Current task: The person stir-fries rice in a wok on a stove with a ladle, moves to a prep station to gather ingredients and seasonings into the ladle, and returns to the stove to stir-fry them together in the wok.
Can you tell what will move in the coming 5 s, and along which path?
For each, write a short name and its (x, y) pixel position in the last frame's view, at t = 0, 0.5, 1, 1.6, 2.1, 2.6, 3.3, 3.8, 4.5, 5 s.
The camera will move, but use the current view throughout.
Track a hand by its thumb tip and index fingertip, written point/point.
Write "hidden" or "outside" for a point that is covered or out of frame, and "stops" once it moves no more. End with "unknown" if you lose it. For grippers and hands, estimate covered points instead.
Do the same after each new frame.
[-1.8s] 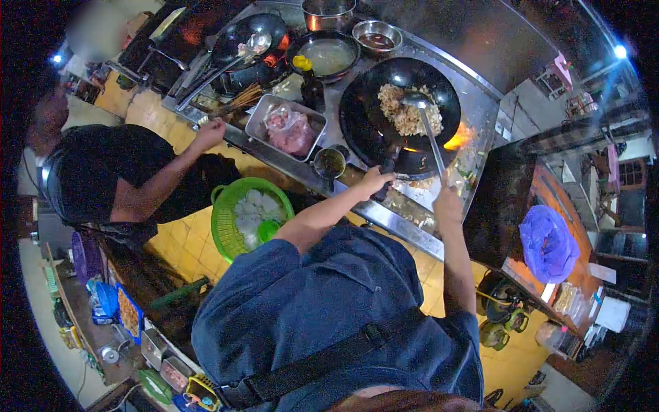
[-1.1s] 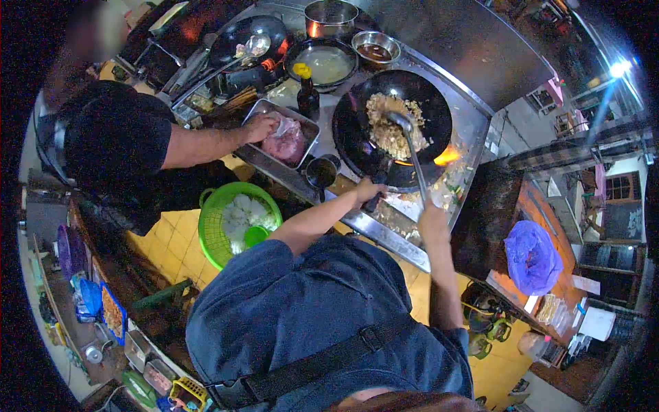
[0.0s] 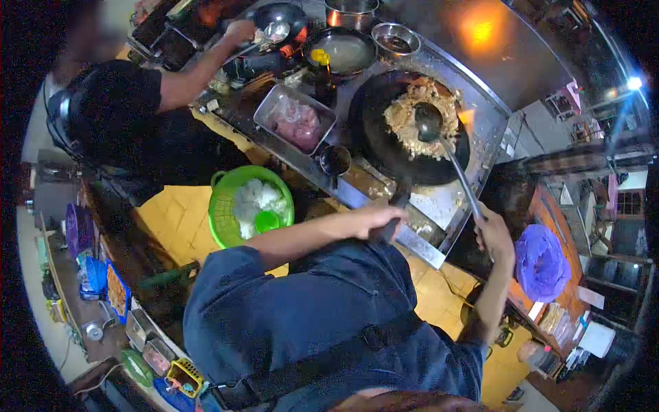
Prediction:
black wok: (414, 129) (419, 107) (398, 128) (407, 130) (415, 114) (416, 111) (397, 130) (401, 127) (417, 109) (424, 110)
long metal ladle: (454, 165) (427, 135) (431, 155) (431, 174) (453, 151) (428, 155) (432, 159) (427, 166) (453, 155) (437, 140)
left hand: (407, 209)/(403, 214) (400, 179)/(398, 178) (427, 177)/(425, 186) (408, 189)/(403, 198) (400, 180)/(397, 183) (399, 177)/(394, 180) (424, 181)/(422, 190) (417, 200)/(411, 211) (399, 181)/(397, 176) (405, 176)/(401, 180)
right hand: (466, 209)/(464, 199) (425, 178)/(430, 174) (456, 205)/(460, 188) (454, 235)/(456, 209) (448, 207)/(455, 189) (421, 194)/(430, 180) (461, 216)/(463, 196) (449, 228)/(455, 205) (464, 189)/(467, 185) (441, 180)/(445, 181)

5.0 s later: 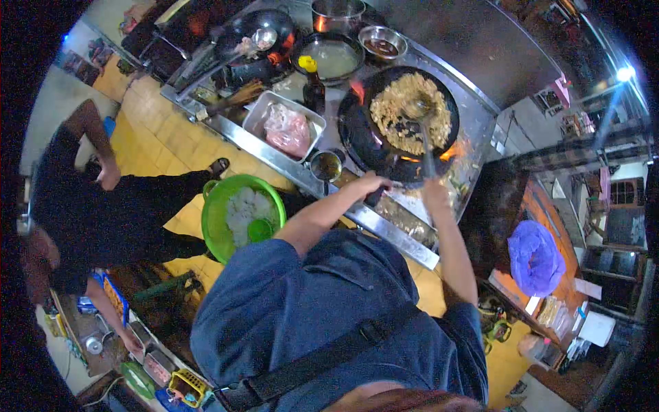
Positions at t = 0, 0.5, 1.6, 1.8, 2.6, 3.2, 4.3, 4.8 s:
black wok: (412, 113) (398, 134) (409, 112) (408, 113) (404, 132) (409, 131) (407, 137) (415, 136)
long metal ladle: (426, 142) (421, 171) (452, 162) (422, 156) (417, 170) (455, 166) (425, 174) (456, 173)
left hand: (395, 179)/(392, 183) (404, 204)/(401, 211) (391, 182)/(387, 181) (389, 182)/(387, 181) (403, 194)/(399, 198) (395, 208)/(392, 214) (405, 209)/(402, 218) (397, 219)/(393, 226)
right hand: (432, 182)/(436, 182) (453, 230)/(457, 208) (434, 212)/(447, 195) (423, 200)/(429, 186) (448, 232)/(451, 209) (467, 236)/(476, 215) (460, 239)/(457, 214) (471, 239)/(478, 218)

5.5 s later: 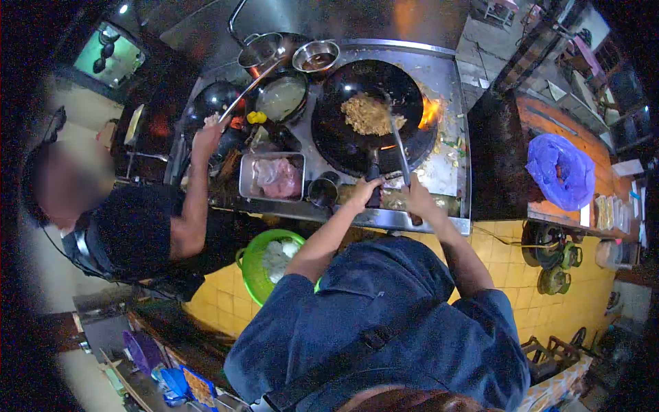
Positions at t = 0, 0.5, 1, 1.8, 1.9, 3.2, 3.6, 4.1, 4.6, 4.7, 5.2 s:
black wok: (371, 105) (364, 109) (363, 133) (366, 105) (366, 105) (388, 133) (394, 135) (402, 140) (412, 144) (424, 161) (392, 133)
long metal ladle: (397, 139) (381, 135) (398, 152) (417, 129) (409, 116) (417, 161) (411, 160) (410, 173) (430, 189) (422, 177) (414, 167)
left hand: (383, 178)/(381, 181) (383, 170)/(386, 176) (402, 203)/(403, 209) (383, 177)/(381, 178) (382, 175)/(379, 177) (393, 202)/(391, 211) (398, 215)/(395, 227) (398, 210)/(394, 216) (393, 193)/(387, 202) (401, 208)/(398, 217) (402, 210)/(401, 218)
right hand: (411, 186)/(418, 168) (425, 184)/(420, 165) (451, 198)/(447, 176) (436, 152)/(441, 152) (431, 150)/(437, 147) (452, 208)/(448, 187) (442, 211)/(441, 193) (438, 215)/(440, 204) (434, 219)/(439, 212) (426, 214)/(429, 210) (448, 217)/(444, 198)

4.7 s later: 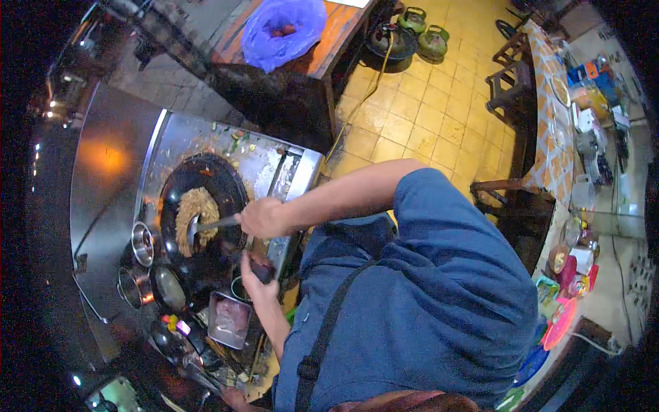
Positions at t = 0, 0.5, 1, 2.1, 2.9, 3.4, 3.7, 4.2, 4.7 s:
black wok: (202, 219) (182, 237) (182, 247) (178, 228) (174, 244) (178, 268) (178, 255) (185, 222) (191, 214)
long metal ladle: (215, 225) (207, 229) (209, 231) (199, 210) (194, 250) (202, 246) (210, 227) (193, 216) (227, 204)
left hand: (241, 249)/(249, 254) (245, 246)/(253, 248) (231, 247)/(241, 250) (235, 235)/(238, 237) (228, 239)/(234, 239) (240, 258)/(245, 262) (227, 257)/(234, 260) (239, 241)/(241, 243) (242, 241)/(245, 246)
right hand: (251, 226)/(252, 218) (255, 207)/(239, 206) (251, 201)/(228, 206) (240, 200)/(221, 192) (230, 230)/(217, 227) (245, 226)/(224, 221) (255, 206)/(232, 199) (244, 207)/(232, 198) (279, 218)/(269, 202)

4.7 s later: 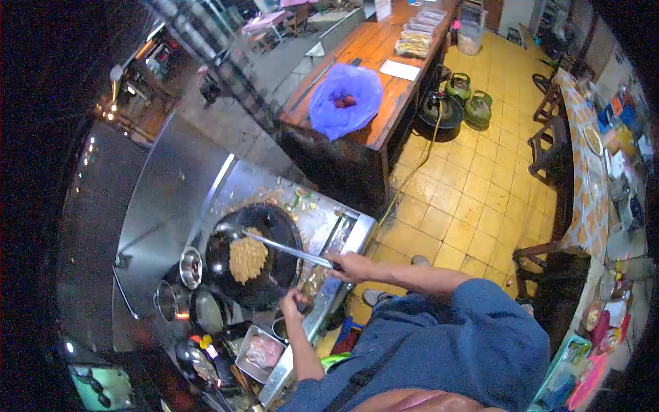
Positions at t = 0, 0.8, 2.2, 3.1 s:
black wok: (250, 253) (472, 128) (565, 127) (533, 97)
long metal ladle: (288, 250) (519, 158) (593, 170) (583, 170)
left hand: (293, 286)/(295, 291) (470, 220)/(464, 217) (532, 136)/(530, 133) (506, 115)/(504, 112)
right hand: (333, 270)/(326, 255) (536, 217)/(538, 200) (583, 166)/(585, 172) (566, 169)/(575, 175)

